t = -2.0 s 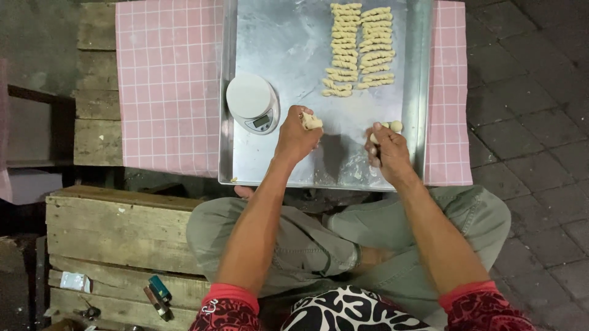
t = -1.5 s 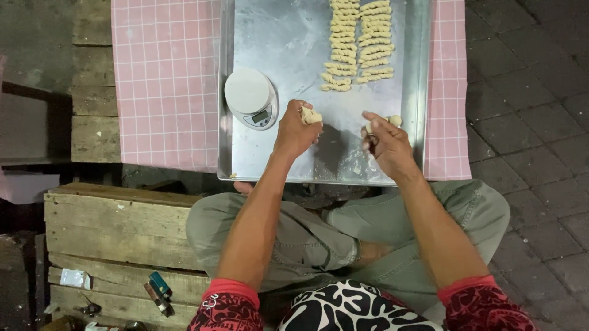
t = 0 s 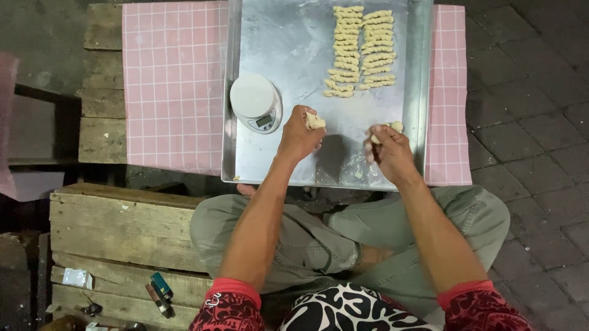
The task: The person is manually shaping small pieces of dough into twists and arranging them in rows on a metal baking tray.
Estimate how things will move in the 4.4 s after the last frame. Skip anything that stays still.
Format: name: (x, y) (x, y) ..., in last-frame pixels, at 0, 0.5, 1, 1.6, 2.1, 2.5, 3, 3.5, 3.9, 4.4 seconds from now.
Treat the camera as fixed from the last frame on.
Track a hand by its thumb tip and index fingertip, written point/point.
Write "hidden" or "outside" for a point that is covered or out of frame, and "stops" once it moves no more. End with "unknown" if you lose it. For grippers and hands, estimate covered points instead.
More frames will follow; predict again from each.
large lump of dough: (315, 121) (315, 121) (315, 122) (316, 124) (318, 122) (317, 125) (314, 121) (315, 120) (316, 121) (343, 138)
small dough ball: (375, 139) (376, 135) (373, 137) (365, 136) (370, 138) (370, 136) (380, 130) (393, 114) (383, 120) (383, 120)
left hand: (321, 130)/(314, 116) (320, 130)/(314, 116) (320, 131)/(314, 117) (322, 134)/(314, 119) (324, 133)/(316, 118) (323, 134)/(316, 120) (321, 130)/(314, 115) (321, 131)/(316, 114) (323, 132)/(318, 114) (346, 147)/(348, 129)
right hand: (375, 127)/(370, 131) (377, 123)/(369, 128) (372, 127)/(368, 126) (365, 135)/(361, 124) (364, 139)/(362, 130) (371, 137)/(365, 125) (379, 132)/(378, 117) (393, 121)/(396, 106) (408, 115)/(393, 109) (349, 150)/(354, 131)

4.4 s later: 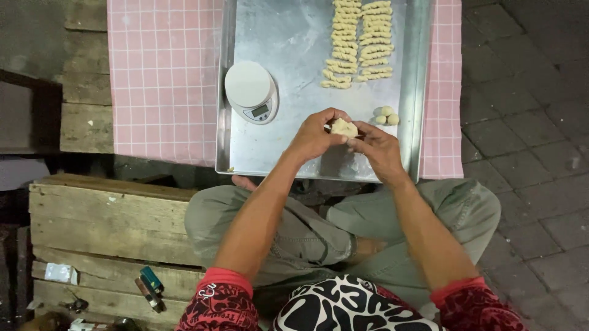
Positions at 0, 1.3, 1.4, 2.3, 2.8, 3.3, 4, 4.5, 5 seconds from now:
large lump of dough: (343, 129) hidden hidden (302, 144) stops
small dough ball: hidden (338, 139) (336, 135) (254, 89) (334, 135) (344, 132) stops
left hand: (345, 138)/(348, 120) (324, 144)/(315, 115) (342, 146)/(339, 124) (255, 90)/(248, 88) (332, 137)/(330, 128) (340, 137)/(339, 127) (344, 133)/(341, 132) (349, 134)/(345, 126) (341, 130)/(342, 130)
right hand: (348, 141)/(353, 123) (338, 145)/(344, 137) (339, 141)/(343, 134) (348, 136)/(346, 134) (342, 133)/(342, 128) (352, 129)/(351, 127) (350, 139)/(354, 119) (357, 134)/(356, 123) (347, 137)/(349, 125)

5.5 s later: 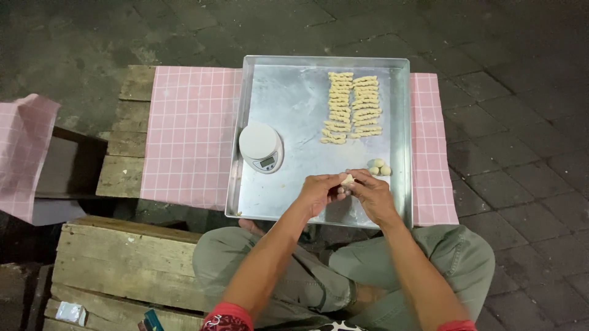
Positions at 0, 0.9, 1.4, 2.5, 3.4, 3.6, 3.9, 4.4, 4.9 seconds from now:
small dough ball: (348, 180) (346, 179) (350, 179) (340, 181) (360, 175) (363, 178) (358, 182) stops
left hand: (345, 176)/(344, 179) (342, 178)/(341, 177) (343, 178)/(342, 179) (338, 180)/(339, 182) (294, 169)/(285, 158) (292, 166)/(285, 156) (295, 166)/(289, 158) (301, 185)/(292, 172) (310, 200)/(306, 184)
right hand: (348, 183)/(347, 170) (346, 183)/(349, 173) (351, 182)/(350, 170) (338, 188)/(337, 174) (360, 175)/(357, 169) (352, 179)/(355, 174) stops

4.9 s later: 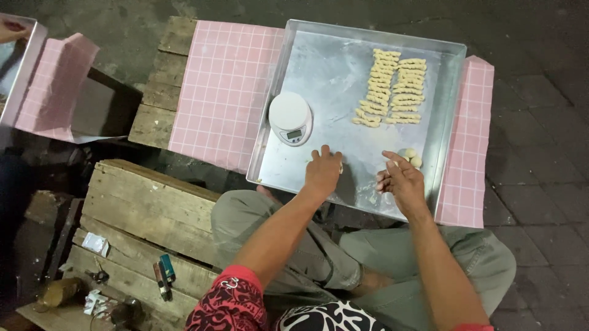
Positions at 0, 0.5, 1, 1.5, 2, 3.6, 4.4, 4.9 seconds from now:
large lump of dough: (339, 166) (332, 166) (324, 166) (324, 166) (324, 166) (324, 166) hidden hidden
left hand: (336, 177)/(334, 160) (334, 163)/(323, 152) (213, 155)/(210, 161) (243, 320)/(211, 303) (251, 318)/(222, 301) (333, 149)/(325, 142) (348, 158)/(348, 139) (330, 172)/(328, 156)

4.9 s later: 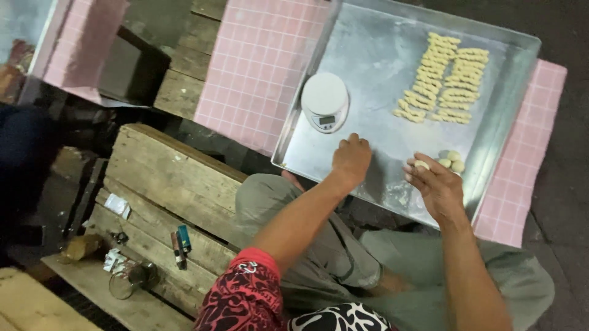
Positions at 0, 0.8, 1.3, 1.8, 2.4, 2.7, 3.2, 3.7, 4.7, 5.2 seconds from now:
small dough ball: (421, 166) hidden hidden (427, 168) (429, 166) (431, 167) (431, 167) (434, 161) (433, 166) (426, 166)
left hand: (357, 167)/(357, 151) (377, 160)/(375, 151) (380, 146)/(371, 132) (390, 141)/(382, 130) (389, 143)/(385, 128) (385, 143)/(382, 128) (389, 145)/(387, 130) (388, 143)/(384, 129) (385, 146)/(384, 131) (386, 150)/(382, 132)
right hand: (421, 167)/(419, 155) (438, 156)/(439, 145) (423, 178)/(418, 153) (423, 170)/(423, 156) (421, 165)/(422, 154) (436, 159)/(430, 151) (435, 161)/(432, 154) (437, 162)/(433, 152) (436, 159)/(431, 154) (423, 169)/(425, 156)

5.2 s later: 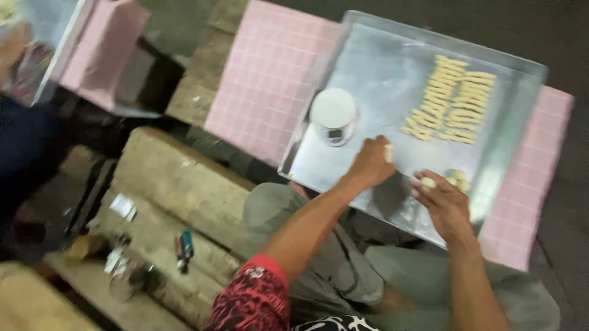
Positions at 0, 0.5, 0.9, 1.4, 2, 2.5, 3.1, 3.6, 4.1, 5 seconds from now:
large lump of dough: (387, 153) (397, 150) (390, 149) (389, 150) (389, 150) (387, 150) (385, 150) (383, 151) (384, 152) (401, 165)
small dough ball: (427, 183) (434, 185) (429, 185) (430, 184) (430, 185) (432, 186) (434, 186) (444, 185) (478, 185) (470, 177)
left hand: (389, 165)/(385, 147) (395, 166)/(395, 141) (390, 161)/(388, 140) (387, 161)/(385, 143) (386, 161)/(385, 143) (386, 163)/(384, 143) (387, 161)/(383, 142) (385, 162)/(383, 146) (386, 163)/(385, 146) (403, 180)/(402, 156)
right hand: (425, 186)/(426, 173) (442, 189)/(433, 176) (437, 182)/(428, 178) (434, 181)/(429, 169) (431, 186)/(433, 176) (440, 181)/(433, 178) (442, 180)/(436, 175) (446, 182)/(446, 174) (473, 184)/(479, 178) (417, 188)/(426, 174)

